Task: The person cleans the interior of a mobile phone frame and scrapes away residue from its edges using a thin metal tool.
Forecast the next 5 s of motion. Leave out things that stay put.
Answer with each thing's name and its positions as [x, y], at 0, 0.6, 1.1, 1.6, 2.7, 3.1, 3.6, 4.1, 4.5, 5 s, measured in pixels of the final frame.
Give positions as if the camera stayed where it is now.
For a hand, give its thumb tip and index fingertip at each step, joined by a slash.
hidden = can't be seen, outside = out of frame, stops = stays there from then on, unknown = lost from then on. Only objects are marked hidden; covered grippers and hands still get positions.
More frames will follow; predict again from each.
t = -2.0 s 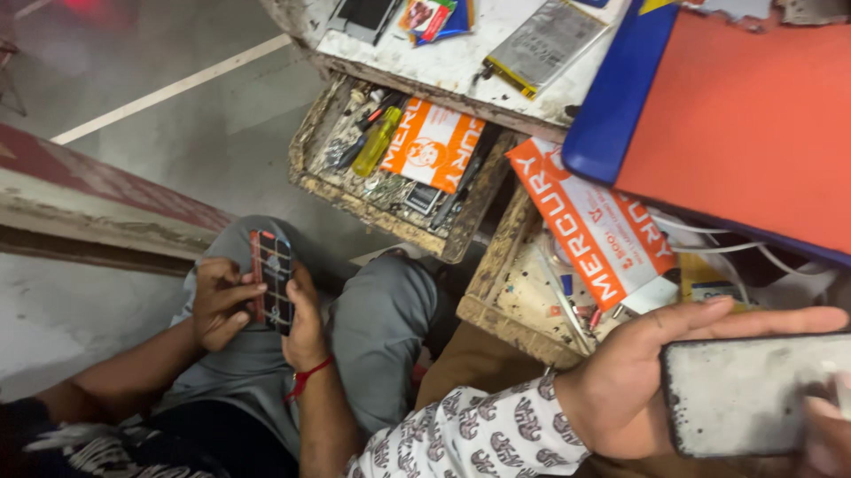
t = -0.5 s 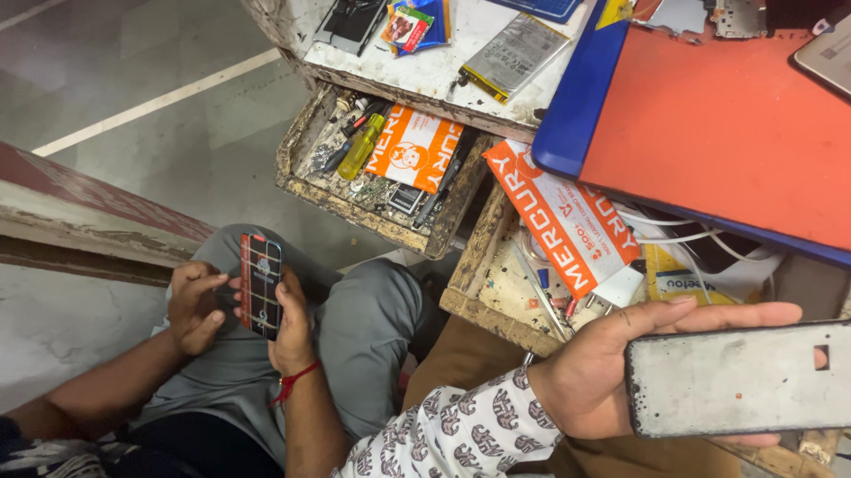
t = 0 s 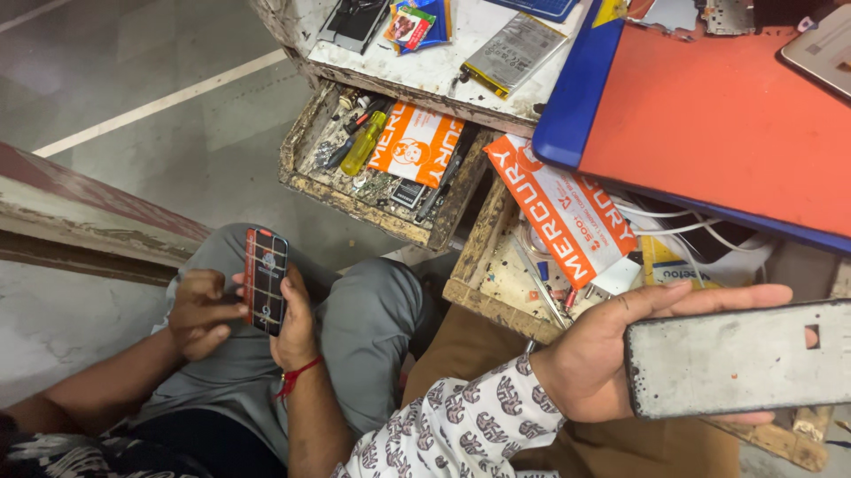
black-edged grey phone frame: [745, 360] [749, 336] [751, 333] [749, 339] [721, 322] [774, 309] [780, 298] [785, 292] [776, 294] [792, 302]
thin metal tweezers: hidden hidden hidden hidden [689, 415] [706, 381] [709, 379] [708, 399] [827, 384] outside
left hand: [229, 331]/[243, 308] [230, 328]/[241, 307] [229, 328]/[239, 310] [229, 331]/[242, 308] [633, 260]/[730, 260] [676, 239]/[781, 261] [690, 237]/[789, 267] [701, 257]/[789, 264] [713, 290]/[816, 271] [713, 312]/[833, 280]
right hand: [756, 412]/[802, 326] [757, 409]/[793, 330] [752, 411]/[797, 325] [748, 416]/[788, 331] [681, 424]/[701, 384] [711, 419]/[706, 364] [703, 408]/[707, 367] [704, 420]/[715, 385] [780, 367]/[811, 358] [831, 333]/outside

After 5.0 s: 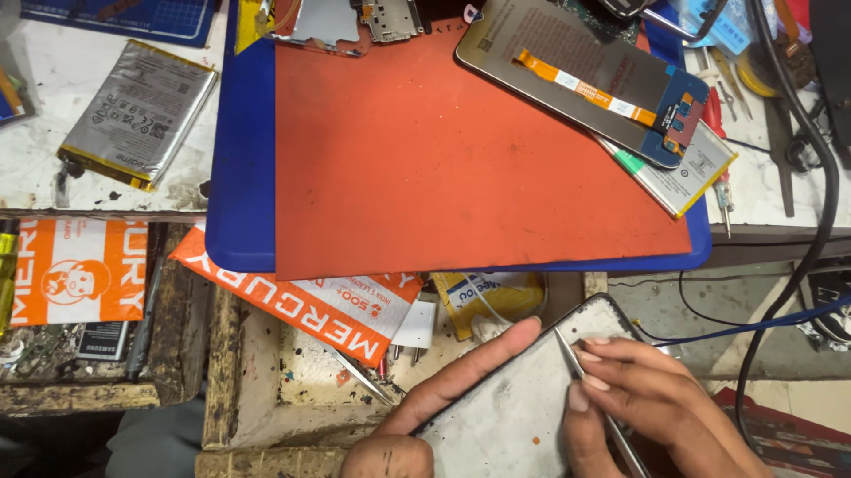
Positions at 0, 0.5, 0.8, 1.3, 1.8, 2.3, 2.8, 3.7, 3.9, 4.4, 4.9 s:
black-edged grey phone frame: [525, 405] [523, 396] [516, 400] [519, 411] [520, 418] [528, 431] [517, 403] [492, 233] [510, 195] [527, 197] [456, 122]
thin metal tweezers: [609, 422] [609, 421] [632, 409] [633, 428] [665, 413] [680, 431] [691, 445] [784, 352] [778, 304] [642, 305] [659, 301]
left hand: outside/[559, 339] outside/[531, 327] outside/[530, 331] outside/[537, 345] outside/[539, 337] outside/[535, 335] [435, 463]/[496, 367] [519, 220]/[507, 173] [532, 167]/[537, 149] [556, 353]/[434, 89] [404, 185]/[351, 49]
right hand: [572, 385]/[587, 390] [583, 399]/[605, 375] [595, 380]/[612, 372] [533, 402]/[546, 396] [558, 378]/[562, 381] [738, 414]/[696, 393] [603, 383]/[603, 392] [850, 311]/[687, 342] [802, 290]/[691, 270] [588, 281]/[603, 260] [586, 255]/[599, 224]

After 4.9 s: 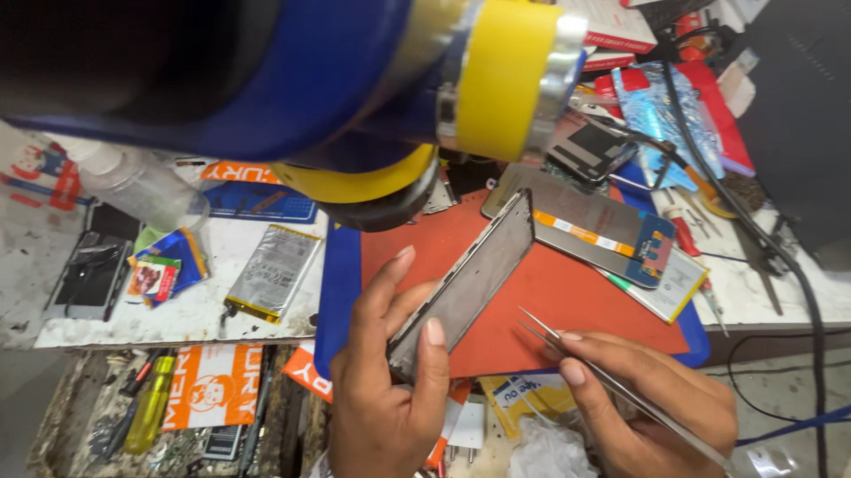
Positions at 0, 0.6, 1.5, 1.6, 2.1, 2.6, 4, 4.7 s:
thin metal tweezers: [632, 396] [593, 357] [594, 358] [592, 375] [577, 389] [586, 367] [562, 411] [557, 423]
left hand: [435, 327]/[400, 255] [441, 345]/[409, 286] [446, 353]/[439, 304] [448, 352]/[441, 302] [449, 354]/[441, 303] [447, 353]/[439, 302] [441, 351]/[430, 300] [440, 350]/[430, 298]
right hand: [573, 362]/[577, 338] [539, 328]/[546, 311] [534, 337]/[530, 323] [532, 341]/[528, 327] [522, 356]/[524, 342] [523, 345]/[528, 338] [509, 361]/[518, 359] [499, 379]/[516, 380]

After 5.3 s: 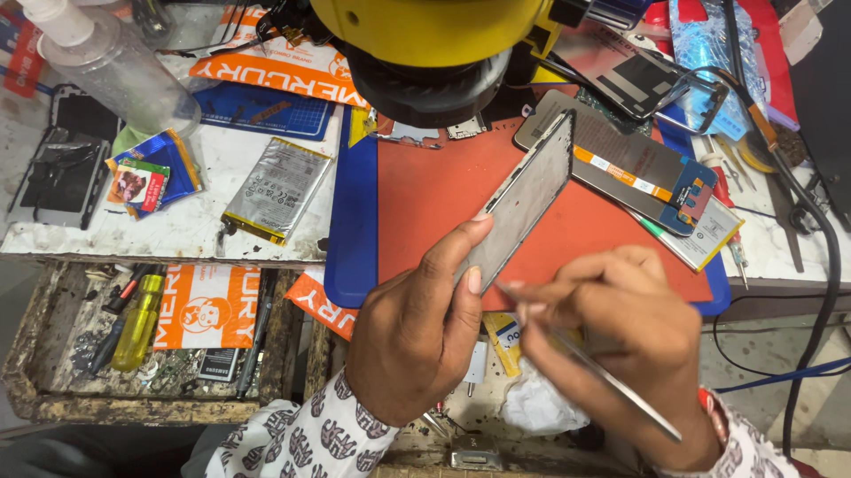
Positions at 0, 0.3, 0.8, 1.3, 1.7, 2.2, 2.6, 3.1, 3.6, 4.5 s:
thin metal tweezers: [590, 362] [594, 349] [586, 367] [586, 365] [615, 317] [610, 329] [595, 364] [601, 346] [588, 368] [602, 400]
right hand: [534, 303]/[550, 303] [541, 296]/[556, 294] [534, 309]/[545, 300] [534, 308]/[553, 305] [547, 292]/[565, 289] [540, 303]/[556, 301] [540, 308]/[557, 301] [533, 312]/[544, 311] [515, 336]/[528, 333] [551, 325]/[521, 281]

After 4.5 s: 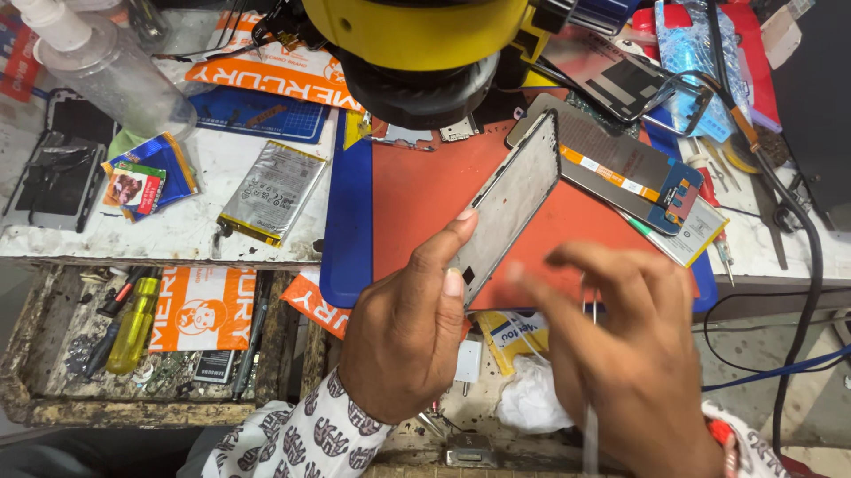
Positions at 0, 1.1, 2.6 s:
black-edged grey phone frame: [503, 210] [490, 362] [461, 279]
thin metal tweezers: [590, 392] [646, 412] [576, 283]
left hand: [451, 275]/[460, 216] outside/[516, 222] [488, 320]/[406, 210]
right hand: [541, 320]/[511, 276] [539, 366]/[585, 359] [515, 265]/[513, 246]

